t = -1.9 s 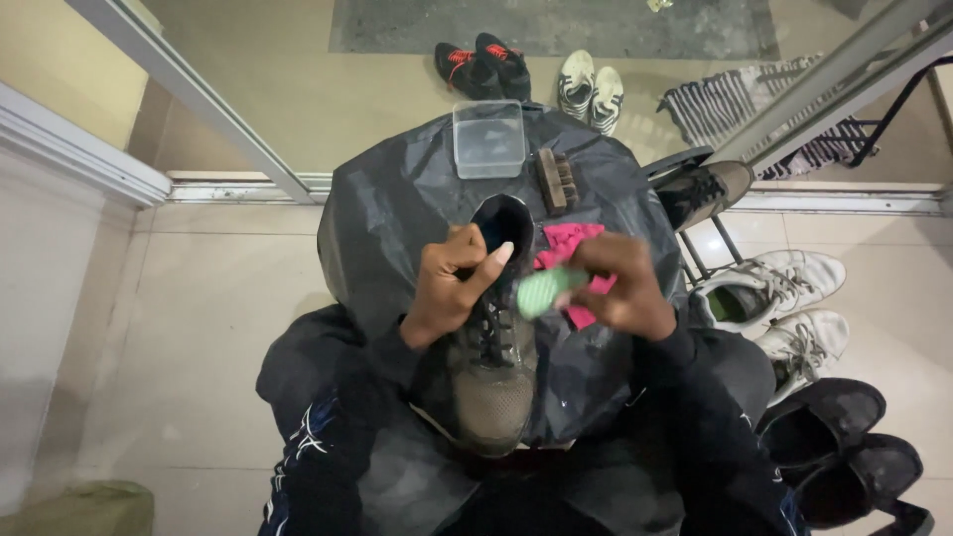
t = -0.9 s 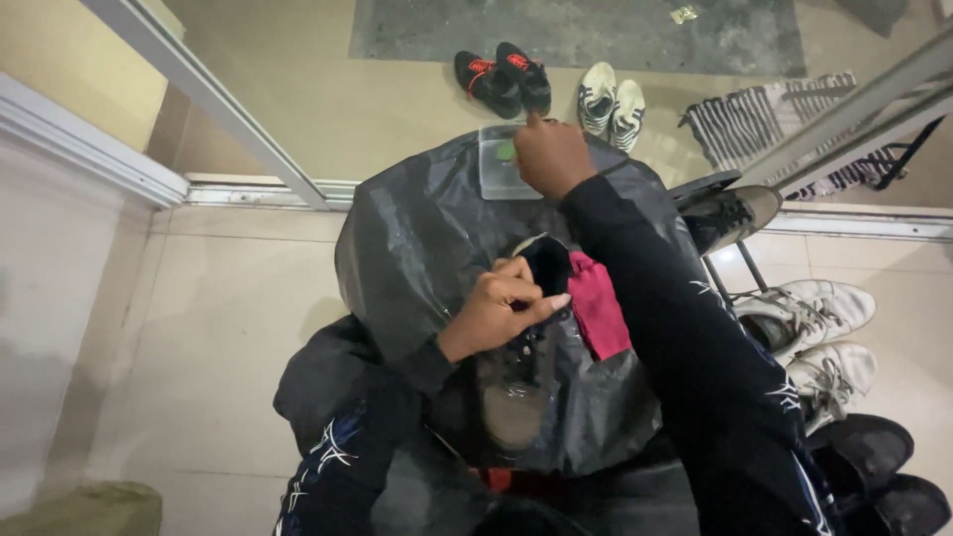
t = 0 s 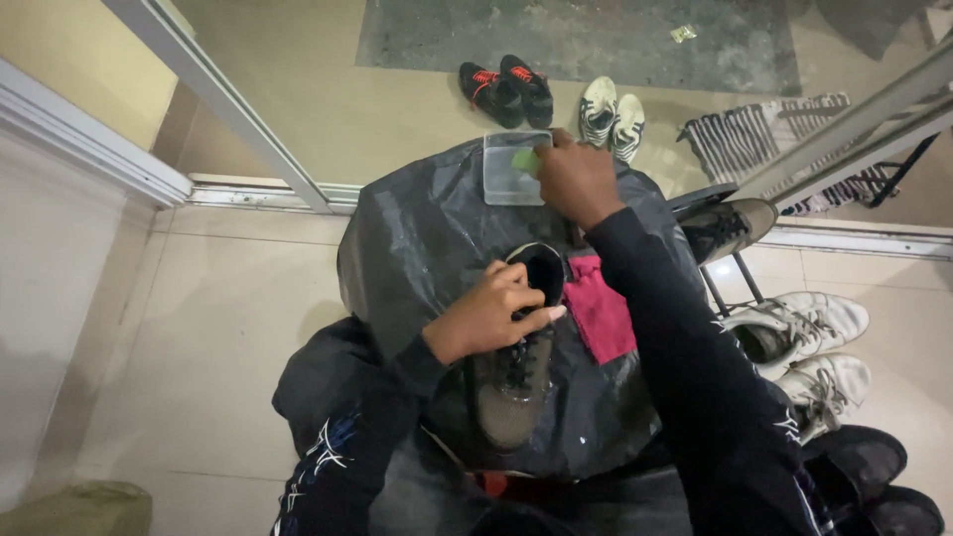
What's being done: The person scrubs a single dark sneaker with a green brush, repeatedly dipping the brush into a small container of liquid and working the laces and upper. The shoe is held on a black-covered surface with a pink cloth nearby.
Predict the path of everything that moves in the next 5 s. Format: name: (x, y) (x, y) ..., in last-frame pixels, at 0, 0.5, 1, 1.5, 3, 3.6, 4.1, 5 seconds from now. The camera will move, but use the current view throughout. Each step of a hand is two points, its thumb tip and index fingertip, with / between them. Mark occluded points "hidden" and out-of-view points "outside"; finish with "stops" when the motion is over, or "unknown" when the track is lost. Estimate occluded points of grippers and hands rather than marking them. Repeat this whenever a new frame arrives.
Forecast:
green scrub brush: (536, 162) (597, 232) (601, 306) (578, 335) (570, 353) (569, 358) (580, 335) (560, 170)
left hand: (562, 312)/(531, 319) (550, 331)/(544, 318) (535, 323)/(531, 320) (543, 315)/(531, 318) (538, 312)/(541, 313) (543, 321)/(542, 315) (543, 324)/(544, 311) (550, 318)/(550, 308)
right hand: (547, 170)/(543, 158) (589, 250)/(595, 220) (591, 325)/(588, 285) (582, 339)/(577, 334) (563, 366)/(575, 349) (563, 370)/(574, 355) (580, 342)/(586, 336) (566, 188)/(574, 171)

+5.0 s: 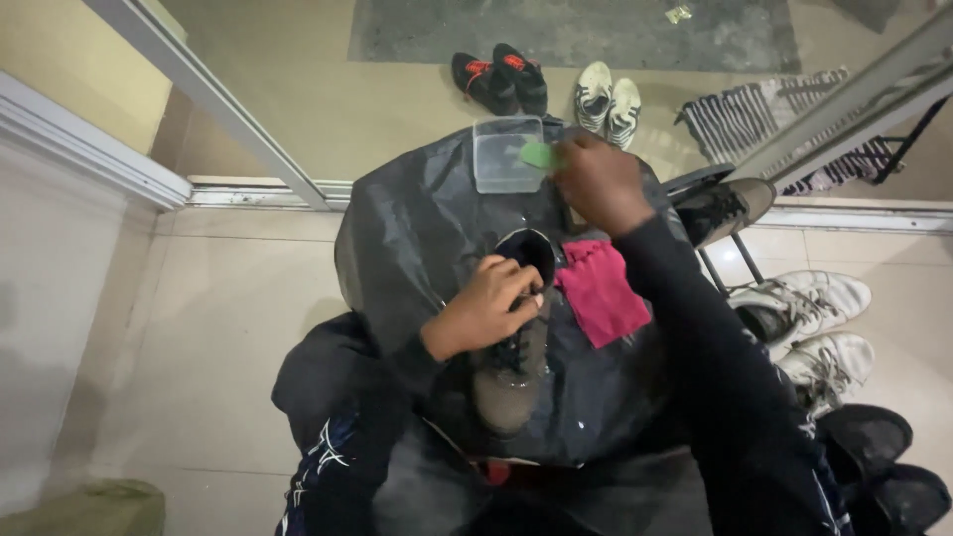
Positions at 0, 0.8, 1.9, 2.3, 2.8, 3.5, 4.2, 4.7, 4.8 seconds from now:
green scrub brush: (546, 156) (516, 146) (565, 322) (573, 297) (557, 333) (564, 324) (555, 346) (571, 308) (563, 332)
left hand: (539, 304)/(538, 294) (542, 304)/(523, 300) (529, 298)/(519, 305) (526, 298)/(516, 307) (526, 299)/(527, 305) stops
right hand: (553, 174)/(561, 156) (532, 151)/(532, 148) (560, 337)/(562, 315) (569, 310)/(574, 292) (558, 342)/(563, 333) (562, 337)/(565, 318) (549, 358)/(552, 342) (569, 322)/(575, 307) (560, 346)/(565, 330)

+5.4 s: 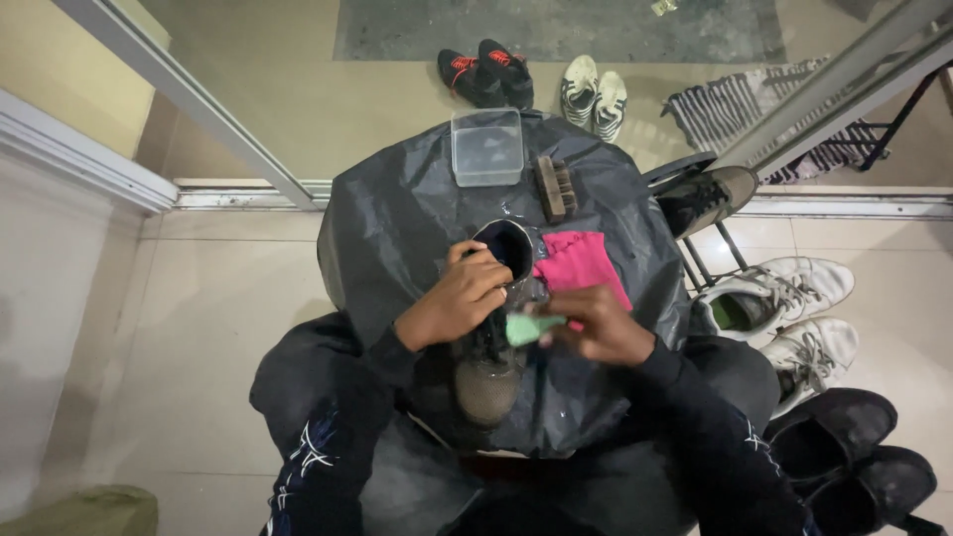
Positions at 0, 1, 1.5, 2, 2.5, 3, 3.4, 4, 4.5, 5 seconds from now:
green scrub brush: (535, 326) (537, 314) (533, 327) (546, 291) (541, 299) (540, 312) (537, 323) (537, 327) (541, 308) (541, 306)
right hand: (537, 334)/(536, 325) (539, 324)/(543, 313) (530, 343)/(535, 324) (552, 306)/(551, 287) (547, 309)/(548, 288) (541, 324)/(540, 303) (539, 327)/(537, 316) (535, 337)/(539, 321) (542, 318)/(545, 307) (545, 318)/(548, 303)

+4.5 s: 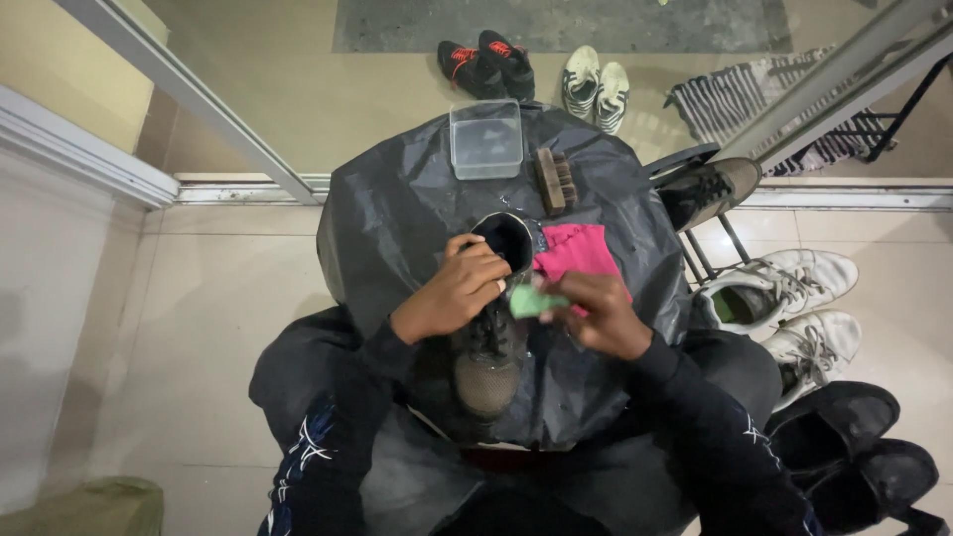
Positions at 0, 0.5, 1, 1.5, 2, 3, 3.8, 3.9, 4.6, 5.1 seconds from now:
green scrub brush: (539, 301) (539, 299) (532, 315) (542, 293) (539, 295) (535, 305) (542, 288) (526, 331) stops
right hand: (539, 310)/(543, 300) (543, 310)/(545, 296) (530, 328)/(533, 309) (538, 305)/(544, 292) (542, 307)/(545, 292) (542, 310)/(540, 301) (546, 295)/(540, 283) (536, 326)/(533, 328) (526, 346)/(535, 343) (536, 330)/(544, 339)

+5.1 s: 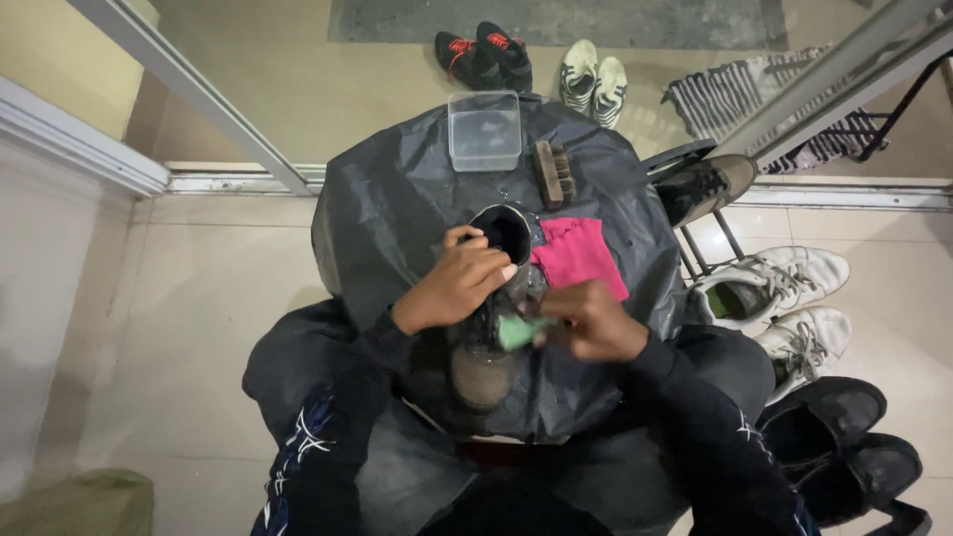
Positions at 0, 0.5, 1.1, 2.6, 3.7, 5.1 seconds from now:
dark gray-brown sneaker: (485, 313) (489, 314) (487, 311) (497, 265) (494, 268) (492, 272)
green scrub brush: (524, 329) (532, 303) (530, 312) (537, 277) (521, 338) (530, 284)
left hand: (513, 265)/(499, 284) (512, 267)/(499, 282) (512, 265)/(499, 282) (519, 223)/(503, 238) stops
right hand: (537, 322)/(544, 331) (539, 313)/(541, 304) (542, 314)/(541, 311) (533, 290)/(543, 273) (522, 347)/(524, 331) (526, 292)/(532, 279)

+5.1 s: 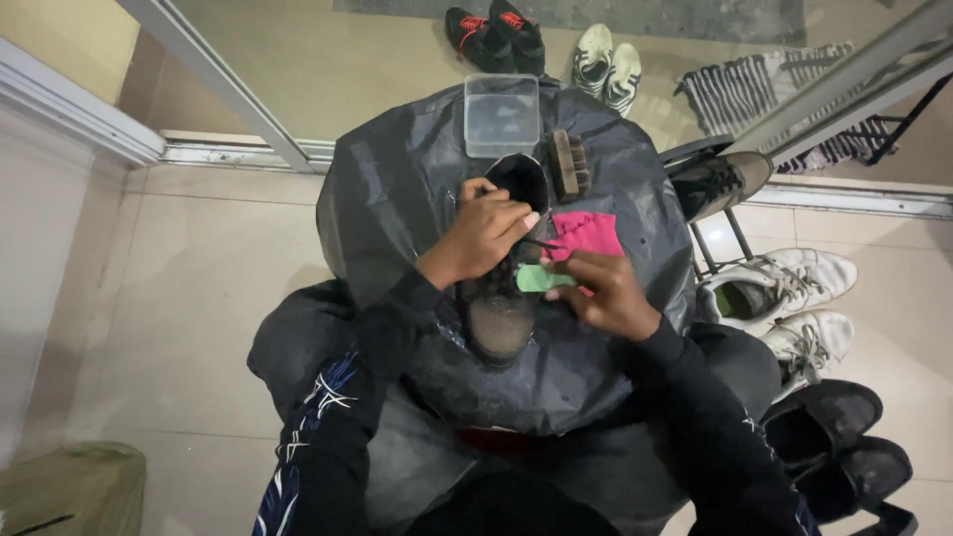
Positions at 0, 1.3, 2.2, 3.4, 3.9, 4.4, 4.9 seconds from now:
dark gray-brown sneaker: (505, 265) (502, 264) (497, 259) (512, 250) (515, 233) stops
green scrub brush: (545, 280) (579, 214) (512, 101) (611, 146) (620, 186) (541, 256) (533, 239)
left hand: (535, 219)/(515, 233) (526, 208)/(517, 241) (502, 216)/(501, 219) (508, 208)/(489, 214) (496, 204)/(483, 219) (500, 240)/(491, 221) (487, 230)/(489, 222)
right hand: (540, 287)/(547, 274) (571, 230)/(584, 210) (533, 100)/(528, 103) (612, 175)/(617, 132) (618, 212)/(635, 198) (548, 275)/(543, 240) (544, 263)/(534, 237)

